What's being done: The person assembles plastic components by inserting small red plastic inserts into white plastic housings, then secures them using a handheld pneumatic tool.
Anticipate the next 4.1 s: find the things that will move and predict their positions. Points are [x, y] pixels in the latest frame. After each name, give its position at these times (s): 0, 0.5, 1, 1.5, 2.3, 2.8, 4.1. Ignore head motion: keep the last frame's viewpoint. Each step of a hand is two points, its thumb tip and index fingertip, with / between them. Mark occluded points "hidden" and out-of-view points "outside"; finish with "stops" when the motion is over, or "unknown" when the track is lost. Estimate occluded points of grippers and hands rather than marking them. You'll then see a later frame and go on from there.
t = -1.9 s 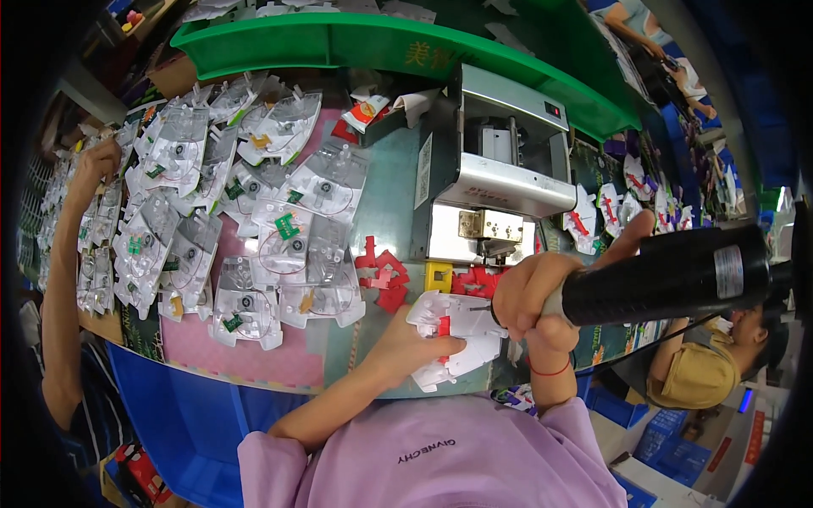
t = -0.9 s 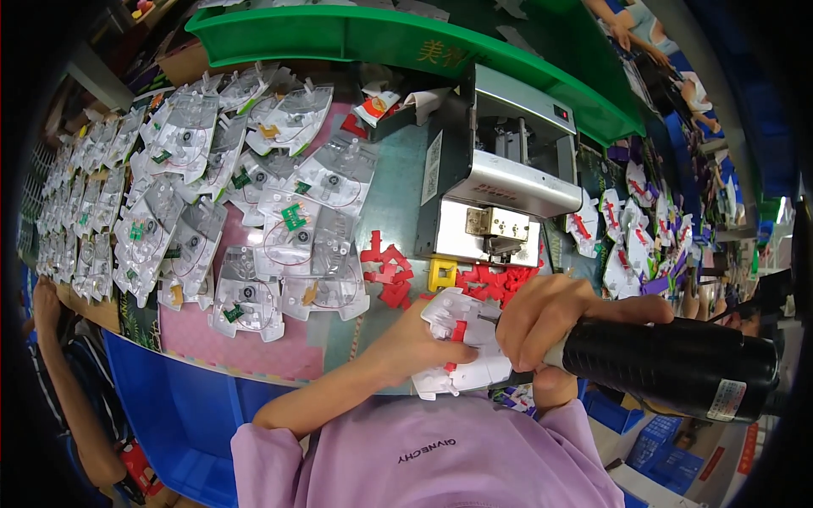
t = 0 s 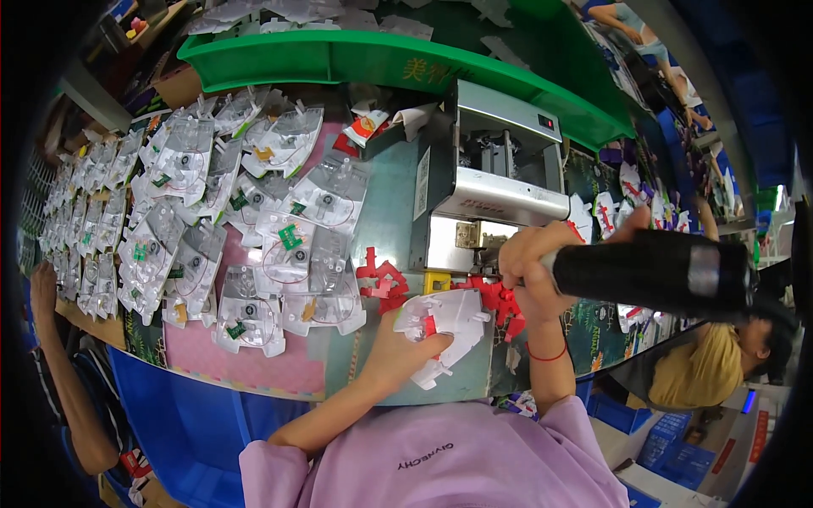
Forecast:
black electric screwdriver: [642, 272] [621, 347] [597, 404] [615, 374] [643, 342] [630, 340] [636, 330]
white housing assembly with red insert: [442, 331] [439, 324] [448, 331] [449, 327] [548, 328] [621, 241] [615, 243]
left hand: [448, 338]/[442, 315] [448, 332]/[441, 306] [462, 336]/[456, 308] [453, 340]/[446, 309] [515, 343]/[511, 302] [607, 269]/[607, 241] [252, 234]/[265, 209]
right hand: [516, 276]/[528, 266] [513, 365]/[555, 296] [506, 418]/[550, 398] [491, 407]/[595, 332] [576, 349]/[604, 319] [567, 339]/[564, 341] [626, 363]/[656, 370]

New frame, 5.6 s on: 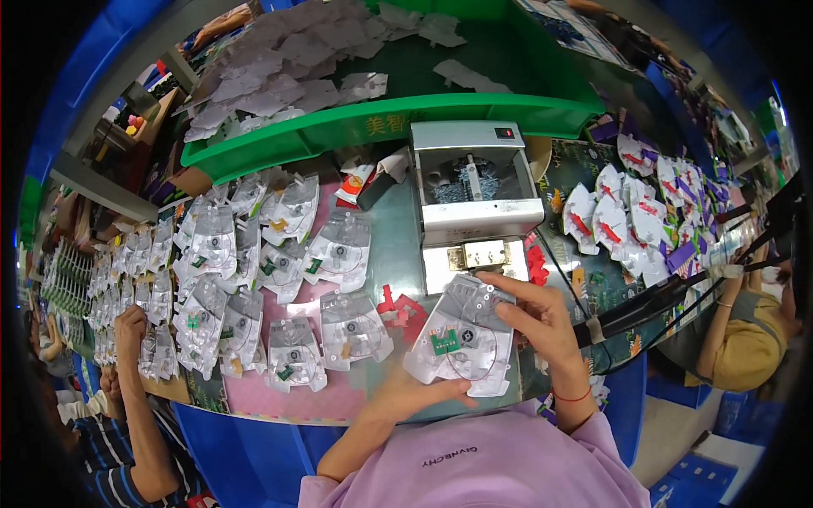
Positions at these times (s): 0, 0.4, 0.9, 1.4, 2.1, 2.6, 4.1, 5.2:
clear plastic housing with green circuit board: [462, 337] [470, 338] [466, 338] [457, 324] [443, 322] [442, 323] [381, 324] [414, 335]
small red plastic insert: hidden hidden hidden hidden hidden hidden [477, 352] [419, 342]
left hand: [467, 384]/[464, 336] [478, 387]/[470, 333] [473, 383]/[459, 327] [476, 370]/[463, 329] [460, 367]/[457, 350] [457, 368]/[450, 347] [406, 360]/[384, 333] [425, 373]/[425, 358]
right hand: [499, 312]/[486, 278] [500, 308]/[484, 268] [506, 324]/[473, 306] [507, 337]/[491, 308] [490, 378]/[479, 368] [469, 407]/[459, 400] [491, 370]/[486, 362] [451, 374]/[433, 355]

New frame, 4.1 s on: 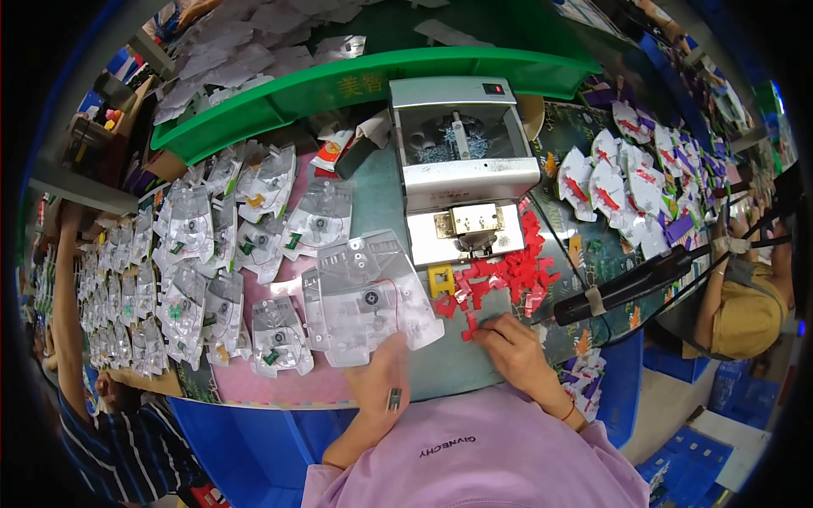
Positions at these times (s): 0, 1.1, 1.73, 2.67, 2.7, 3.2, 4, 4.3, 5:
clear plastic housing with green circuit board: [368, 300] [392, 314] [391, 320] [397, 396] [397, 396] [407, 394] [442, 386] [450, 386] [441, 378]
small red plastic insert: [471, 326] [407, 319] [400, 326] [390, 407] [390, 407] [401, 405] [433, 401] [442, 401] [437, 393]
small red plastic insert: hidden hidden hidden [398, 309] [398, 309] [390, 303] [430, 375] [440, 373] [423, 370]
left hand: [395, 338]/[370, 310] [415, 352]/[414, 336] [399, 349]/[400, 337] [373, 408]/[380, 380] [373, 408]/[381, 380] [387, 408]/[394, 378] [423, 397]/[439, 351] [431, 396]/[446, 355] [416, 375]/[431, 331]
right hand: [486, 345]/[481, 337] [443, 354]/[423, 333] [428, 358]/[408, 343] [423, 320]/[413, 312] [424, 319]/[413, 311] [418, 316]/[400, 306] [440, 370]/[425, 366] [443, 371]/[435, 363] [431, 363]/[423, 357]

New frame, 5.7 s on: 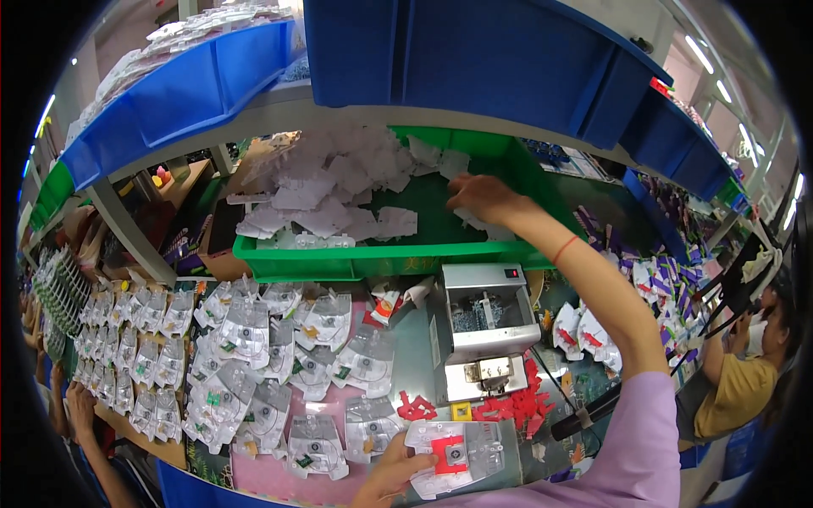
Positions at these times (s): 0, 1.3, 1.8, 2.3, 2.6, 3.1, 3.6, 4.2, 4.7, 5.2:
clear plastic housing with green circuit board: [455, 456] [444, 435] [454, 435] [460, 438] [462, 437] [473, 434] [475, 436] [471, 442] [465, 442] [465, 438]
small red plastic insert: [451, 469] [447, 448] [455, 447] [465, 449] [469, 448] [479, 447] [480, 449] [475, 455] [464, 452] [458, 443]
small red plastic insert: [447, 443] [439, 419] [449, 420] [454, 423] [454, 425] [466, 421] [468, 422] [464, 428] [454, 436] [455, 434]
white plastic cover plate: [478, 220] [490, 406] [495, 423] [496, 423] [494, 421] [512, 423] [510, 424] [502, 430] [483, 431] [483, 426]
left hand: [435, 457]/[433, 432] [431, 441]/[433, 417] [445, 441]/[448, 414] [450, 441]/[456, 418] [454, 440]/[459, 417] [464, 438]/[471, 415] [467, 437]/[473, 417] [466, 444]/[473, 422] [456, 454]/[456, 412] [465, 448]/[462, 411]
right hand: [465, 209]/[450, 210] [513, 376]/[508, 372] [513, 396]/[510, 394] [519, 391]/[508, 392] [523, 404]/[513, 396] [530, 418]/[525, 408] [524, 425]/[522, 413] [525, 434]/[516, 418] [491, 471]/[474, 408] [484, 459]/[474, 409]

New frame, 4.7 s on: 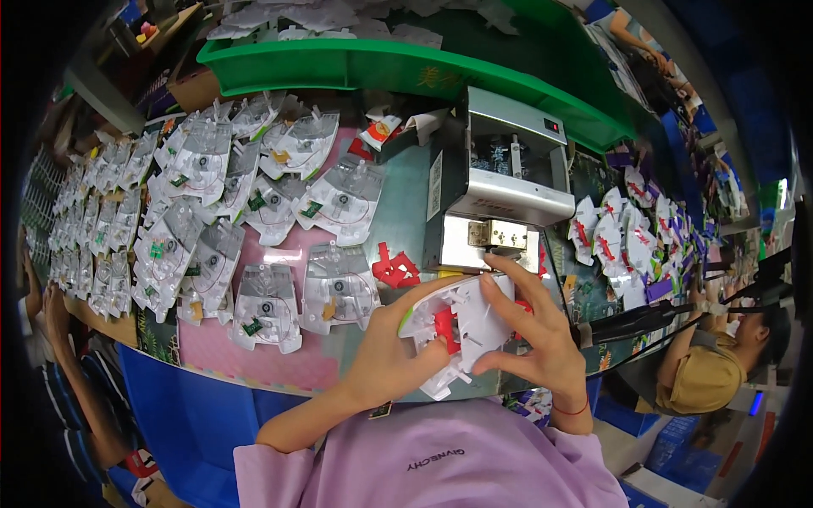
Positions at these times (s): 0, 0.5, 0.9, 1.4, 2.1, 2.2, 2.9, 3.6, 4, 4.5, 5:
black electric screwdriver: [622, 325] [622, 325] [622, 325] [619, 321] [668, 281] [646, 265] [637, 335] [644, 335] [640, 238] [633, 300] [631, 348]
clear plastic housing with green circuit board: [455, 330] [454, 324] [453, 324] [442, 328] [422, 321] [424, 322] [439, 325] [444, 327] [450, 335] [463, 343] [468, 347]
small red plastic insert: [451, 344] [445, 329] [439, 324] [425, 330] [411, 325] [414, 325] [430, 328] [434, 329] [440, 334] [454, 363] [458, 371]
small red plastic insert: [443, 319] [442, 315] [437, 312] [423, 318] [407, 314] [411, 314] [425, 316] [432, 319] [439, 324] [456, 332] [462, 337]
white plastic cover plate: [483, 320] [479, 313] [479, 321] [467, 325] [445, 312] [448, 313] [460, 316] [465, 316] [471, 330] [482, 342] [486, 348]
left hand: [440, 345]/[450, 285] [452, 339]/[456, 285] [464, 336]/[454, 307] [450, 339]/[441, 306] [434, 326]/[420, 303] [436, 327]/[425, 304] [449, 338]/[439, 307] [455, 335]/[449, 312] [458, 347]/[453, 317] [472, 351]/[471, 322] [478, 369]/[482, 331]
right hand: [478, 378]/[478, 284] [471, 357]/[477, 285] [544, 348]/[565, 312] [575, 324]/[595, 306] [539, 256]/[547, 241] [519, 255]/[527, 248] [552, 360]/[527, 331] [556, 362]/[543, 331] [514, 252]/[524, 246] [521, 318]/[530, 286] [521, 375]/[533, 359]

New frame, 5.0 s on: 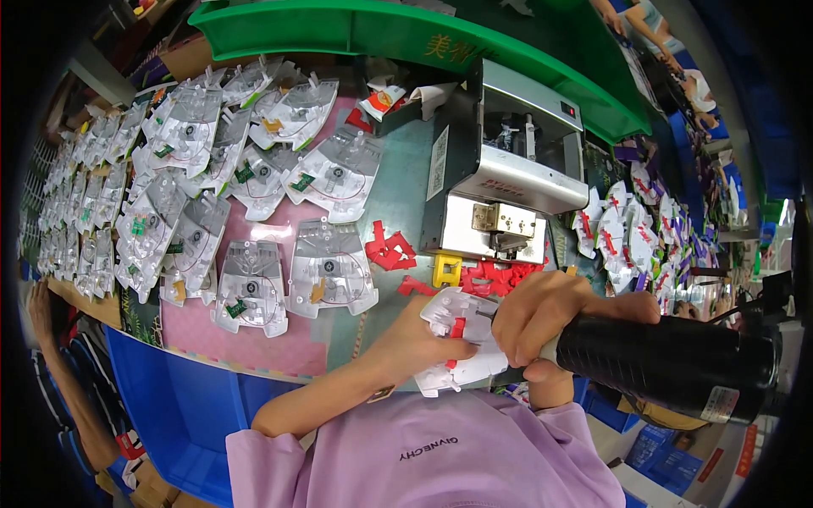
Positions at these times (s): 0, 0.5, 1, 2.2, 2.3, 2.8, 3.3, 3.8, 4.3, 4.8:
black electric screwdriver: [654, 362] [676, 318] [660, 289] [638, 396] [633, 401] [653, 370] [629, 317] [619, 330] [603, 319] [606, 322]
clear plastic housing with green circuit board: [464, 338] [459, 325] [445, 311] [459, 315] [458, 313] [448, 314] [495, 334] [555, 291] [639, 215] hidden
small red plastic insert: [452, 362] [448, 326] [439, 334] [452, 340] [451, 339] [433, 319] [488, 307] [547, 291] [641, 225] hidden
small red plastic insert: [459, 326] [448, 314] [433, 302] [451, 303] [449, 302] [430, 310] [488, 295] [550, 278] [637, 211] hidden
white plastic cover plate: [483, 339] [480, 318] [466, 304] [483, 308] [482, 306] [474, 306] [515, 333] [573, 291] [647, 219] hidden
left hand: [474, 361]/[480, 320] [470, 339]/[466, 309] [452, 323]/[448, 296] [472, 331]/[472, 294] [474, 330]/[472, 293] [460, 331]/[456, 293] [494, 356]/[519, 310] [567, 309]/[559, 273] [631, 226]/[627, 205] [509, 310]/[527, 282]
right hand: [526, 376]/[539, 359] [565, 303]/[563, 295] [540, 309]/[548, 261] [510, 413]/[650, 350] [498, 414]/[645, 364] [574, 392]/[667, 328] [583, 324]/[618, 287] [591, 331]/[613, 307] [569, 318]/[569, 312] [596, 316]/[593, 300]

